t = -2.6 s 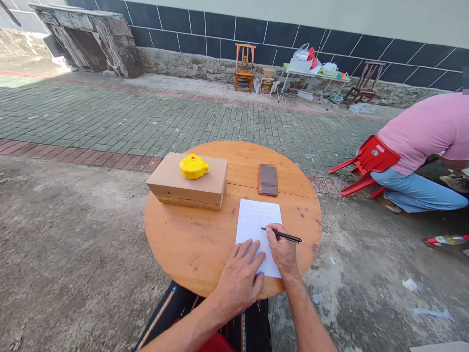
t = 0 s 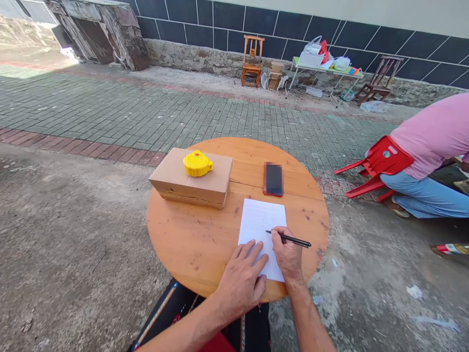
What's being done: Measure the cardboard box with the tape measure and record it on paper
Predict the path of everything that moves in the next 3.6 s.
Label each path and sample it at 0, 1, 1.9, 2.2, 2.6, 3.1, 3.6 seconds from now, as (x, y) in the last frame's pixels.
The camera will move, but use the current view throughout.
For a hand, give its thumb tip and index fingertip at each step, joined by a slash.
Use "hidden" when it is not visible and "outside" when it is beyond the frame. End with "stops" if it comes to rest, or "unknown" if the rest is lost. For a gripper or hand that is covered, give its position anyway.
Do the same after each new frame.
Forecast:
black pen: (289, 238) (290, 237) (297, 238) (294, 237) (292, 237) (291, 238) (300, 239)

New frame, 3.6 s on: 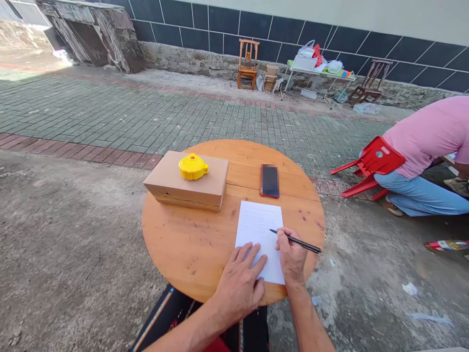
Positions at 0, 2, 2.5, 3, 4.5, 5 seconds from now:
black pen: (296, 241) (273, 255) stops

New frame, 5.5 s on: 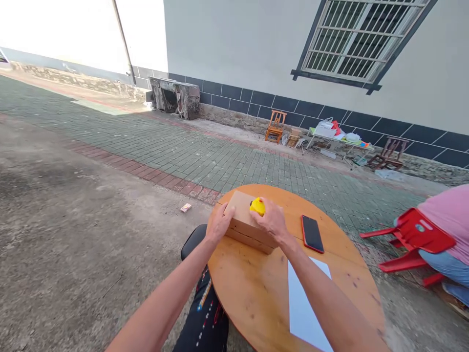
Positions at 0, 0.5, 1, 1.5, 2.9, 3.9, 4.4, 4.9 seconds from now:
brown cardboard box: (248, 223) (249, 238) (249, 254) (252, 256) (260, 262) stops
yellow tape measure: (257, 207) (291, 231) (288, 232) (285, 230) (308, 332) (323, 245) (327, 252) (326, 252)
left hand: (234, 208)/(234, 204) (220, 233)/(218, 220) (217, 264)/(215, 247) (220, 271)/(217, 254) (234, 310)/(225, 310) (231, 214)/(225, 220) (235, 221)/(230, 224) (237, 222)/(228, 225)
right hand: (254, 211)/(261, 198) (287, 235)/(289, 225) (290, 239)/(287, 228) (282, 237)/(282, 227) outside/(286, 311) (319, 249)/(315, 240) (321, 257)/(315, 243) (322, 259)/(313, 242)

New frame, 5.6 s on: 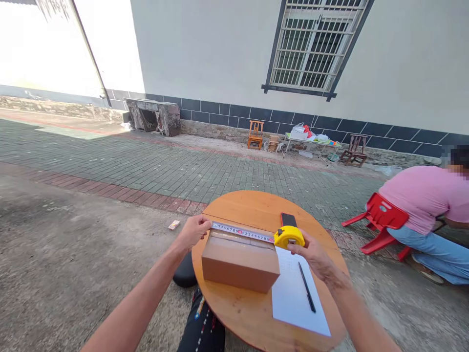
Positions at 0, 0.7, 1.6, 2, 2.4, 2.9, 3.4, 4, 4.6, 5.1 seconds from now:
brown cardboard box: (240, 259) (240, 259) (240, 259) (240, 259) (240, 259) (240, 259) (240, 259) (239, 248) (240, 241) (240, 241)
yellow tape measure: (289, 238) (272, 291) (255, 303) (253, 302) (256, 301) (274, 303) (305, 328) (285, 260) (277, 268) (274, 293)
left hand: (213, 223)/(209, 227) (259, 223)/(254, 224) (260, 229)/(256, 231) (260, 229)/(256, 231) (259, 227)/(255, 230) (261, 243)/(263, 249) (204, 265)/(198, 246) (213, 236)/(210, 244) (249, 253)/(247, 266) (239, 231)/(228, 238)
right hand: (287, 244)/(284, 233) (261, 291)/(278, 267) (241, 302)/(262, 278) (242, 304)/(263, 277) (244, 306)/(264, 277) (263, 309)/(281, 286) (298, 337)/(300, 302) (284, 266)/(283, 247) (270, 279)/(274, 257) (270, 300)/(272, 278)

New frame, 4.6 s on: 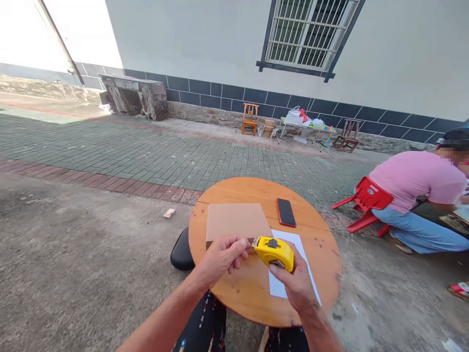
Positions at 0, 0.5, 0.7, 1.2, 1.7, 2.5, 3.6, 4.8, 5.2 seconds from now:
yellow tape measure: (275, 252) (272, 275) (259, 269) (250, 248) (249, 254) (250, 254) (247, 253) (255, 255) (259, 304)
left hand: (247, 240)/(246, 252) (236, 219)/(225, 226) (239, 204)/(230, 209) (241, 199)/(237, 198) (240, 202)/(236, 201) (239, 202)/(236, 202) (237, 202)/(233, 205) (237, 196)/(234, 203) (230, 293)/(237, 292)
right hand: (269, 263)/(272, 242) (268, 281)/(270, 262) (256, 275)/(263, 254) (244, 250)/(252, 238) (242, 256)/(252, 243) (237, 258)/(251, 247) (234, 259)/(248, 248) (247, 260)/(257, 246) (262, 317)/(255, 287)

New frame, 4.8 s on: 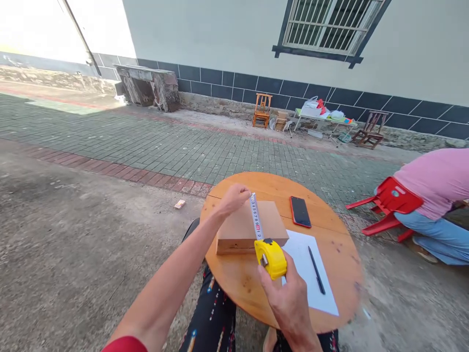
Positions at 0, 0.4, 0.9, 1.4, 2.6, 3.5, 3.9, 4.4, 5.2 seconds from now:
brown cardboard box: (251, 226) (251, 226) (251, 226) (251, 226) (251, 226) (251, 226) (251, 226) (254, 225) (259, 218)
yellow tape measure: (270, 258) (273, 309) (250, 275) (249, 273) (249, 273) (249, 273) (249, 273) (249, 273) (258, 254)
left hand: (252, 193)/(248, 200) (244, 297)/(250, 296) (231, 314)/(235, 305) (225, 313)/(230, 296) (189, 288)/(176, 272) unknown
right hand: (263, 263)/(273, 249) (277, 325)/(270, 292) (267, 288)/(247, 268) (285, 281)/(281, 263) (368, 329)/(363, 312) unknown

